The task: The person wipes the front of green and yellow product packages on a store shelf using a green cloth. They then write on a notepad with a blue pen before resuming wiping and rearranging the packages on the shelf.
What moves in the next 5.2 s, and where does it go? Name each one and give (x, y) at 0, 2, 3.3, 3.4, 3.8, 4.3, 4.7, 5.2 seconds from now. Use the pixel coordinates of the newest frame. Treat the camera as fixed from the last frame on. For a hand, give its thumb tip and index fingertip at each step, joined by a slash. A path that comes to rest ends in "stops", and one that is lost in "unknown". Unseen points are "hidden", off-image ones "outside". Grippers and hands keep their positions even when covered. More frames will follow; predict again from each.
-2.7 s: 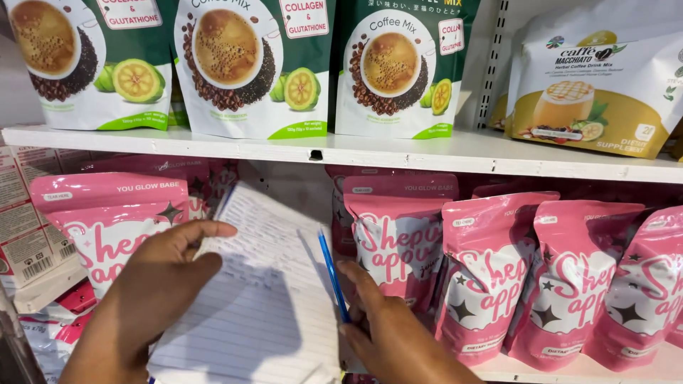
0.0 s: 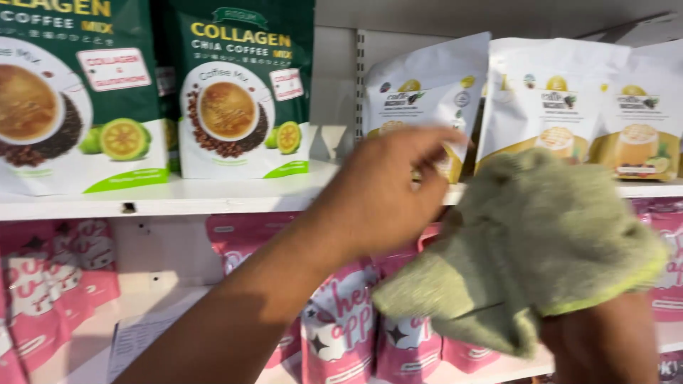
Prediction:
green cloth: (523, 247) (577, 190) (302, 353) (245, 382) outside outside outside outside
white and yellow macchiato pouch: (425, 105) (417, 89) outside outside (28, 296) (90, 279) (42, 303) (42, 303)
white and yellow macchiato pouch: (544, 105) (544, 105) (193, 344) (152, 361) (95, 266) (99, 258) (87, 278) (87, 278)
left hand: (439, 179)/(450, 152) (422, 149)/(395, 56) unknown
right hand: (541, 368)/(545, 337) (608, 113)/(539, 120) (327, 337)/(315, 308) (270, 358)/(262, 318) (156, 329)/(147, 311) (130, 314)/(146, 272) (132, 304)/(144, 275) (243, 270)/(253, 238)

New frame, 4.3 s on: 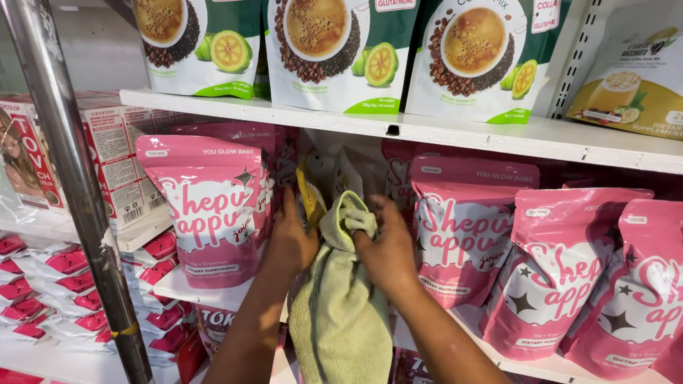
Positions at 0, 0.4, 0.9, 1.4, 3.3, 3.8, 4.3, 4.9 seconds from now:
green cloth: (341, 293) (398, 295) (398, 321) (406, 299) stops
white and yellow macchiato pouch: (346, 179) (349, 193) stops
white and yellow macchiato pouch: (635, 77) (635, 77) (635, 77) (635, 77) (517, 88) (279, 240) (282, 221) (271, 220)
white and yellow macchiato pouch: outside outside outside outside hidden (421, 227) (323, 226) (334, 230)
left hand: (315, 227)/(282, 186) (397, 274)/(371, 201) (395, 265)/(386, 260) (672, 163)/outside (454, 79)/(424, 25) (268, 262)/(243, 234) (288, 263)/(274, 254) (279, 261)/(274, 233)
right hand: (358, 232)/(372, 199) (398, 221)/(410, 199) (578, 210)/(589, 180) outside unknown

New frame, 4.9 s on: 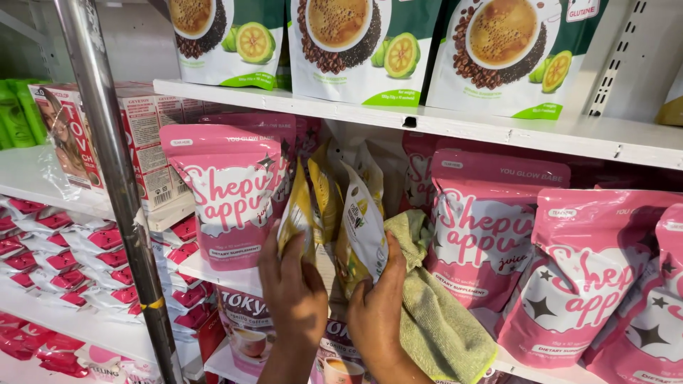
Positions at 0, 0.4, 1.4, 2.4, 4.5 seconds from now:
white and yellow macchiato pouch: (297, 219) (297, 194) (256, 190) stops
white and yellow macchiato pouch: (361, 233) (335, 217) (303, 224) stops
bunch of white and yellow macchiato pouches: (672, 101) (672, 101) (672, 101) outside (470, 269)
left hand: (302, 261)/(299, 232) (305, 247)/(294, 209) (520, 192)/(507, 125) outside (394, 218)/(401, 192)
right hand: (368, 282)/(392, 234) (326, 290)/(343, 224) outside outside unknown

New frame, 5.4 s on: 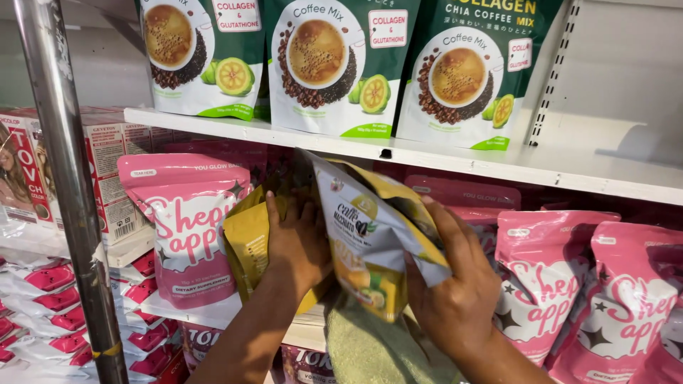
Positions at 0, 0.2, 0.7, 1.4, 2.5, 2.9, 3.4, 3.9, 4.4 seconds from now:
white and yellow macchiato pouch: (256, 251) (251, 251) (248, 252) (244, 255) (448, 213) stops
bunch of white and yellow macchiato pouches: (374, 235) (353, 218) (331, 179) (346, 219) (343, 214) stops
left hand: (331, 246)/(327, 201) (343, 253)/(328, 201) (321, 242)/(307, 217) (333, 236)/(318, 217) (564, 199)/(604, 147) outside outside outside/(662, 57) outside/(647, 60)
right hand: (411, 251)/(412, 223) (374, 240)/(371, 217) (335, 213)/(336, 206) (357, 218)/(359, 208) outside outside outside outside outside

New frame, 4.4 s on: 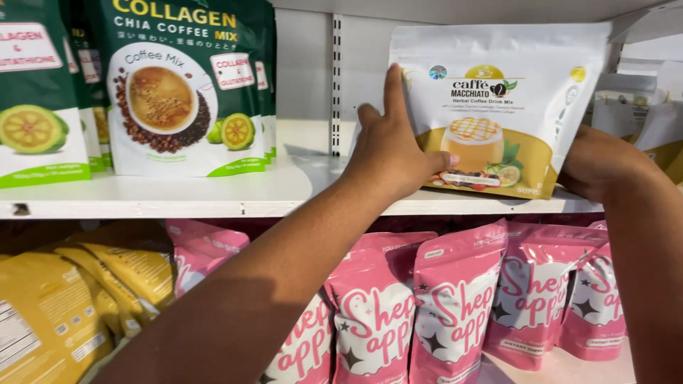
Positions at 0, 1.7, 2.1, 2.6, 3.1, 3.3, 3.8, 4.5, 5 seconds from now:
white and yellow macchiato pouch: (493, 112) outside outside outside (64, 260) (2, 294) outside (19, 261) (26, 260)
white and yellow macchiato pouch: hidden hidden (156, 375) outside outside (143, 350) (130, 244) (120, 241) (120, 241)
left hand: (451, 167)/(384, 68) outside outside outside (79, 276)/(83, 231) (47, 264)/(44, 227) (27, 292)/(15, 250) (110, 229)/(54, 216) (128, 226)/(129, 220)

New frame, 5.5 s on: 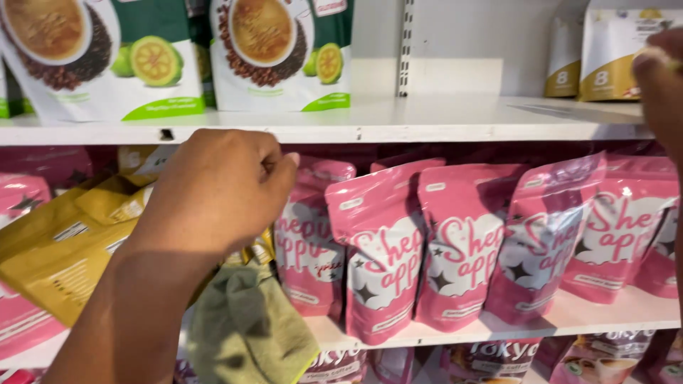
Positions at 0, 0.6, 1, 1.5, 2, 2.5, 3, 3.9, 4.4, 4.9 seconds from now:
white and yellow macchiato pouch: (624, 53) (624, 53) (631, 30) (621, 20) (637, 30) (631, 29) (564, 33) (211, 215) (83, 268) outside
white and yellow macchiato pouch: (563, 59) (563, 59) (563, 59) (563, 59) (576, 73) (561, 77) (669, 108) (385, 204) (218, 260) (185, 275)
left hand: (299, 161)/(277, 163) (561, 36)/outside (613, 20)/outside (630, 17)/(551, 4) (620, 48)/(583, 33) (622, 47)/(573, 28) (549, 41)/(531, 30) (39, 199)/(87, 153) unknown
right hand: (635, 93)/(657, 77) (640, 84)/outside (675, 72)/outside outside outside outside (673, 57)/outside (262, 295)/(409, 126) (216, 311)/(261, 267) (185, 329)/(159, 329)

